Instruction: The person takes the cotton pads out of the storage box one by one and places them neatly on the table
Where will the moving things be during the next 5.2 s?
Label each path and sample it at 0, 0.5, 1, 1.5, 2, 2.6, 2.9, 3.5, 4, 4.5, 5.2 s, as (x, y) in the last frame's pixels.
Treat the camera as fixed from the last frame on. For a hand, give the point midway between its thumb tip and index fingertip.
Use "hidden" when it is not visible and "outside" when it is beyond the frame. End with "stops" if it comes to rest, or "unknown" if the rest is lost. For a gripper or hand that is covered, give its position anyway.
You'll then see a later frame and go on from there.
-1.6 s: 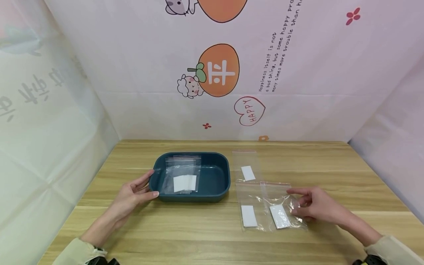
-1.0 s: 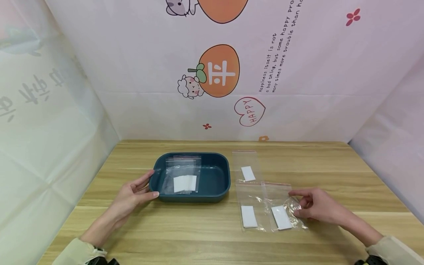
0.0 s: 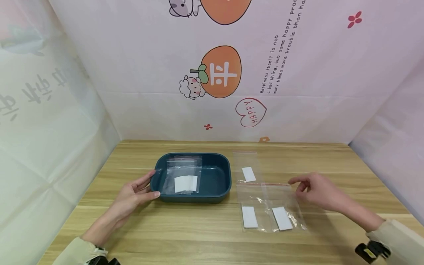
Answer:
right hand: (296, 190) (276, 176) (250, 167) (218, 162) (199, 168) (194, 175) (193, 177) (193, 180) (187, 170) (180, 174) (187, 168)

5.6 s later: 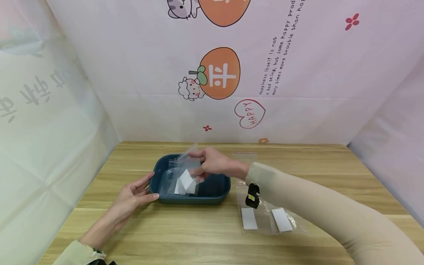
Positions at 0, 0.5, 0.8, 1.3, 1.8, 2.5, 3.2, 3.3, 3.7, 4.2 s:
clear zip bag with white cotton pad: (185, 169) (209, 162) (224, 157) (247, 156) (264, 160) (271, 166) (270, 170) stops
right hand: (193, 164) (212, 155) (228, 151) (253, 149) (269, 154) (279, 160) (278, 164) stops

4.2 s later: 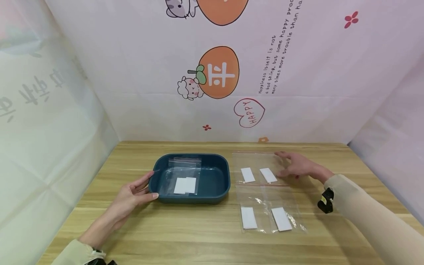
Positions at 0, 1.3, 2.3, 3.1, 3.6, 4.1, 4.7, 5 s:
clear zip bag with white cotton pad: (180, 177) (180, 177) (180, 177) (175, 175) (173, 176) (177, 170) (193, 161) (206, 163)
right hand: (280, 163) (215, 160) (193, 177) (187, 170) (177, 174) (182, 168) (198, 159) (211, 159)

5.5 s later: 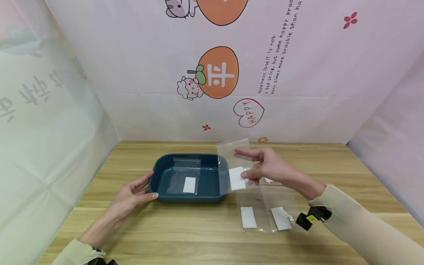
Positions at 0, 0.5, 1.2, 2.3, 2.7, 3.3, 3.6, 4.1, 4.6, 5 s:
clear zip bag with white cotton pad: (235, 166) (270, 178) (310, 204) (311, 207) (309, 208) (296, 213) stops
right hand: (241, 163) (277, 176) (315, 199) (316, 198) (321, 201) (300, 178) (261, 161) (211, 161) (199, 176) (199, 177)

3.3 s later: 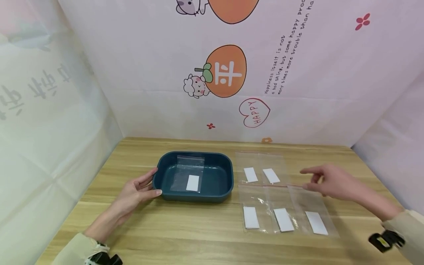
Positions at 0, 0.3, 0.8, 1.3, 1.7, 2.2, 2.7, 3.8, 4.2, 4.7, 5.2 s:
clear zip bag with white cotton pad: (189, 174) (189, 174) (189, 174) (189, 174) (189, 174) (187, 174) (186, 177) (183, 179) (189, 176) (203, 166) (230, 159)
right hand: (304, 181) (266, 161) (215, 160) (203, 174) (203, 175) (201, 176) (200, 178) (186, 173) (191, 166) (206, 158) (235, 151)

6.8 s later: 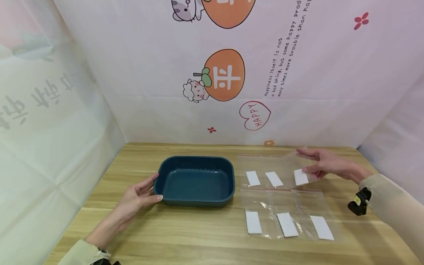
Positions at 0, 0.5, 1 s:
right hand: (303, 159) (306, 165) (307, 169)

